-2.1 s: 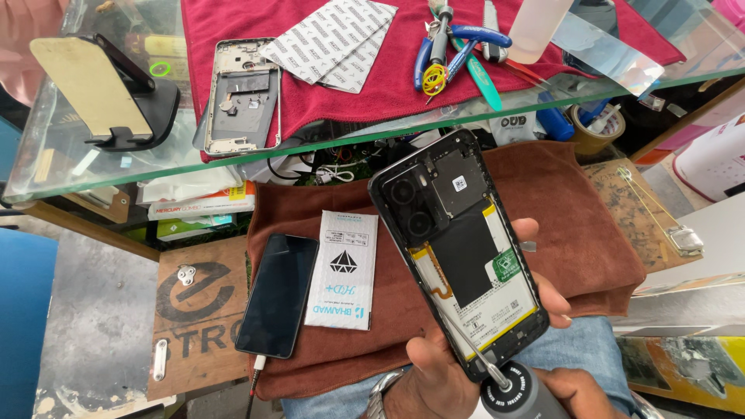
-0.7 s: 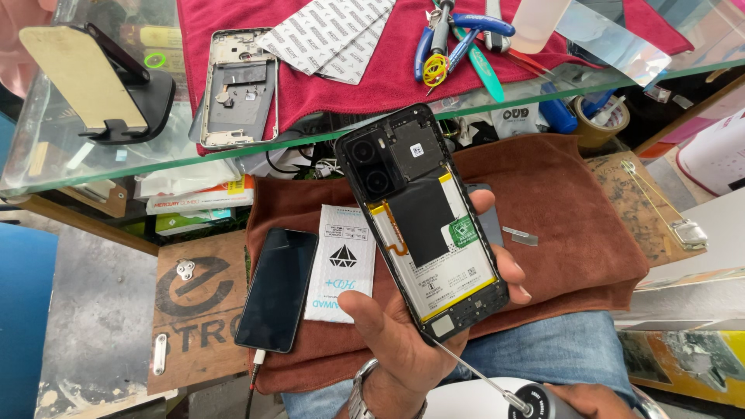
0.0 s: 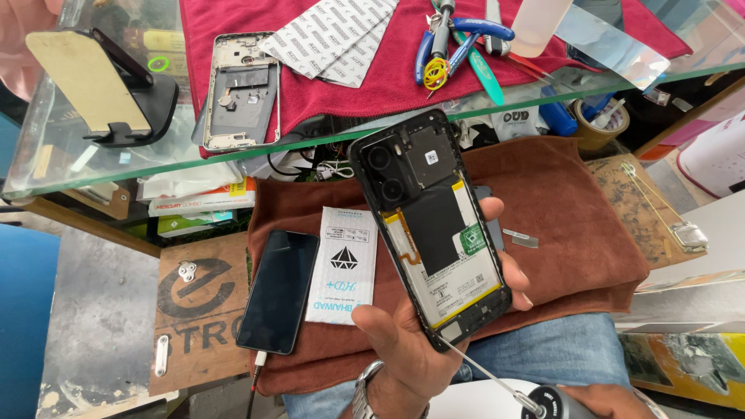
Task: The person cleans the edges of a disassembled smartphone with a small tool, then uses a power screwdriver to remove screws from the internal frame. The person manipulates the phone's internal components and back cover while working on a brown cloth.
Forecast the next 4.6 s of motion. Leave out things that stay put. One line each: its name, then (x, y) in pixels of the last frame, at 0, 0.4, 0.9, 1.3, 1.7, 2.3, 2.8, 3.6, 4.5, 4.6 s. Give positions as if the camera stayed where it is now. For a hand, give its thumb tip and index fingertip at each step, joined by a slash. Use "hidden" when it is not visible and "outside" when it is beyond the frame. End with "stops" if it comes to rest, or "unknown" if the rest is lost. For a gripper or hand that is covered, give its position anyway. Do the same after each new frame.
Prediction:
black smartphone with exposed battery: (430, 229) (442, 237) (444, 224) (469, 242) (484, 250) (465, 241) (475, 247) (403, 219) (528, 300) (531, 304)
grey electric rotary tool: (560, 410) (544, 400) (544, 409) (543, 395) (541, 388) (538, 397) (538, 394) (538, 403) (653, 312) (663, 312)
left hand: (342, 321)/(462, 201) (357, 331)/(480, 210) (323, 303)/(475, 207) (363, 323)/(478, 208) (379, 338)/(501, 222) (364, 326)/(488, 215) (390, 338)/(481, 214) (312, 261)/(414, 180) (524, 330)/(525, 231) (449, 279)/(523, 234)
right hand: (564, 412)/(546, 382) (560, 411)/(542, 381) (561, 413)/(542, 383) (562, 401)/(546, 373) (559, 396)/(545, 368) (551, 405)/(535, 379) (557, 398)/(542, 372) (553, 403)/(537, 380) (721, 277)/(617, 259) (731, 277)/(625, 258)

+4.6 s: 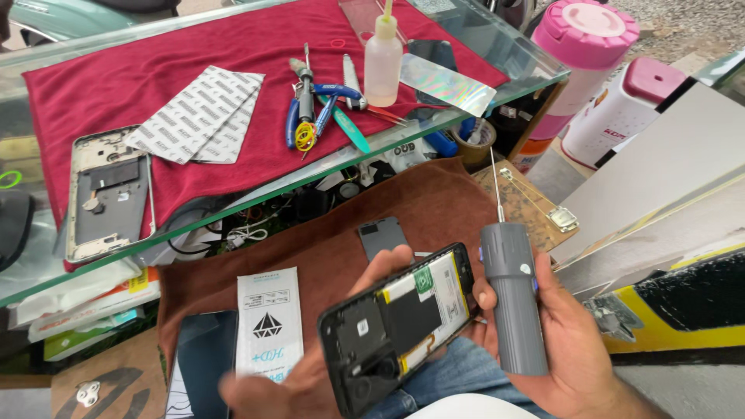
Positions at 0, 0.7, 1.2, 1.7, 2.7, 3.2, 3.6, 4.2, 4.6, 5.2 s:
black smartphone with exposed battery: (399, 322) (325, 361) (336, 365) (336, 368) (324, 364) (326, 363) (326, 363) (326, 367) stops
grey electric rotary tool: (513, 296) (478, 378) (468, 380) (473, 379) (472, 376) (474, 375) (473, 372) (476, 371) (480, 368) (535, 321)
left hand: (310, 324)/(393, 258) (312, 307)/(380, 253) (323, 316)/(394, 278) (327, 318)/(395, 284) (314, 320)/(389, 280) (314, 318)/(386, 278) (321, 316)/(391, 281) (324, 320)/(392, 287) (323, 323)/(390, 291) (325, 327)/(415, 288)
right hand: (547, 254)/(479, 257) (497, 371)/(481, 340) (485, 387)/(469, 350) (493, 376)/(472, 352) (490, 374)/(472, 349) (493, 374)/(471, 348) (490, 372)/(471, 345) (491, 368)/(478, 340) (492, 363)/(479, 327) (528, 349)/(521, 287)

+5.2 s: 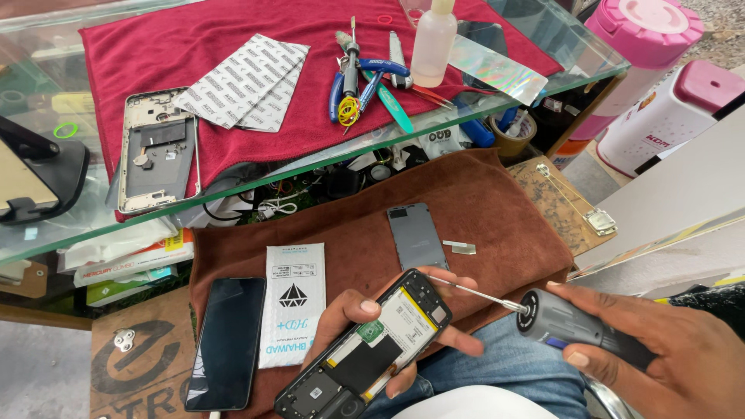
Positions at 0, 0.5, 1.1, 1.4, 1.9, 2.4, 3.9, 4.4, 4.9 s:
black smartphone with exposed battery: (365, 351) (378, 360) (374, 355) (372, 345) (366, 343) (364, 345) (360, 342) (356, 341) (373, 345)
grey electric rotary tool: (576, 328) (600, 311) (589, 308) (555, 315) (508, 370) (518, 365) (535, 359) (529, 368) (515, 376)
left hand: (369, 309)/(460, 280) (388, 311)/(472, 303) (379, 306)/(473, 286) (366, 300)/(453, 265) (345, 301)/(428, 248) (345, 302)/(424, 251) (334, 297)/(413, 241) (325, 299)/(400, 237) (335, 326)/(390, 238)
right hand: (567, 356)/(563, 292) (591, 339)/(568, 266) (579, 339)/(562, 270) (547, 342)/(542, 285) (522, 370)/(508, 339) (536, 362)/(522, 336) (550, 357)/(538, 330) (547, 368)/(528, 337) (533, 372)/(508, 341)

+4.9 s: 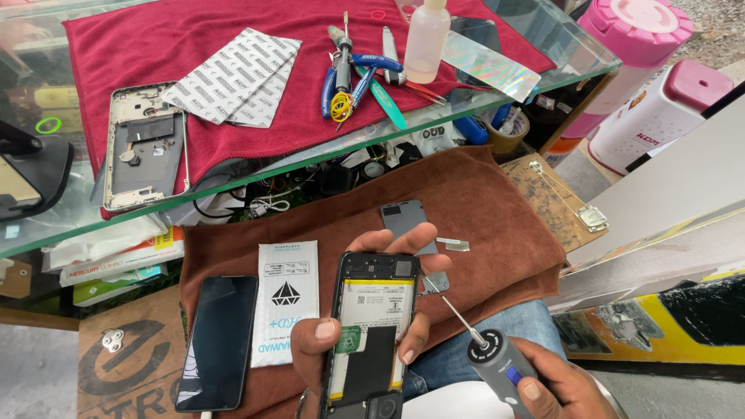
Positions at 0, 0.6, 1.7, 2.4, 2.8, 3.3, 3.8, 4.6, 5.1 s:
black smartphone with exposed battery: (369, 340) (376, 341) (379, 341) (381, 343) (380, 343) (380, 345) (468, 335) (427, 251) (337, 249)
grey electric rotary tool: (510, 371) (506, 373) (508, 369) (507, 368) (504, 370) (510, 360) (530, 325) (485, 288) (474, 343)
left hand: (329, 321)/(387, 232) (337, 326)/(387, 232) (335, 317)/(394, 234) (340, 322)/(397, 239) (345, 309)/(411, 238) (377, 301)/(446, 271) (465, 324)/(493, 291) (440, 285)/(423, 236) (300, 274)/(352, 212)
right hand: (529, 368)/(504, 336) (526, 370)/(501, 340) (525, 368)/(503, 335) (522, 365)/(503, 337) (525, 371)/(505, 338) (524, 360)/(515, 329) (577, 338)/(516, 303) (532, 276)/(471, 275) (492, 365)/(473, 309)

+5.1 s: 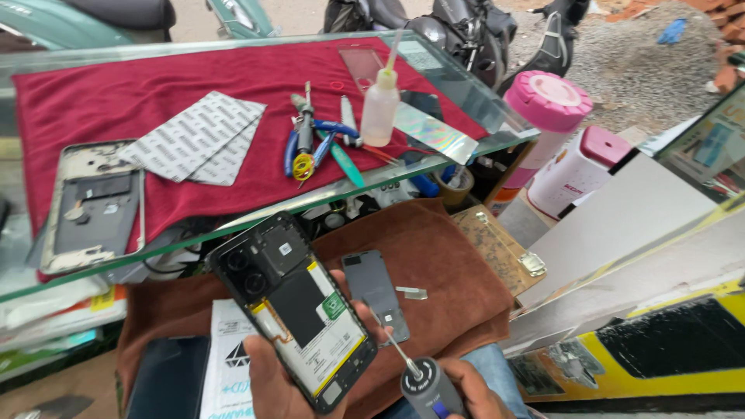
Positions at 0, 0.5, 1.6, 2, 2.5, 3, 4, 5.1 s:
black smartphone with exposed battery: (293, 310) (254, 321) (272, 331) (280, 338) (288, 346) (288, 346) (310, 348) (313, 347)
grey electric rotary tool: (432, 392) (438, 400) (440, 403) (439, 403) (438, 403) (436, 408) (441, 400) (439, 400)
left hand: (254, 339)/(308, 270) (179, 372)/(285, 267) (238, 370)/(313, 280) (266, 375)/(328, 292) (275, 377)/(336, 301) (276, 370)/(337, 302) (320, 387)/(359, 309) (323, 410)/(361, 296)
right hand: (450, 414)/(429, 357) (447, 409)/(438, 363) (455, 412)/(440, 372) (453, 411)/(438, 370) (452, 409)/(437, 369) (452, 414)/(437, 373) (454, 405)/(439, 366) (464, 400)/(445, 366)

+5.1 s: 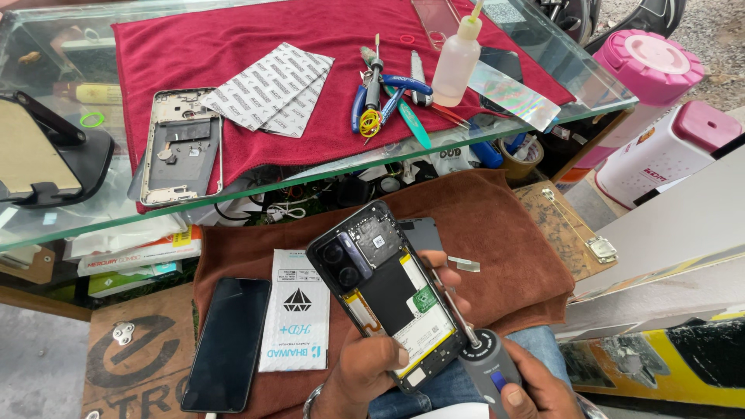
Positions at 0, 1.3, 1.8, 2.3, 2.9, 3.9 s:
black smartphone with exposed battery: (387, 297) (414, 273) (335, 254) (366, 247) (386, 265) (442, 406)
grey electric rotary tool: (491, 370) (531, 344) (505, 386) (497, 393) (543, 373) (512, 409)
left hand: (394, 356)/(435, 255) (360, 300)/(443, 258) (287, 270)/(358, 221) (322, 253)/(384, 231) (375, 280)/(387, 232) (457, 320)/(470, 334)
right hand: (520, 374)/(500, 340) (587, 321)/(505, 286) (509, 405)/(498, 351) (504, 409)/(489, 354) (539, 393)/(521, 349) outside/(490, 373)

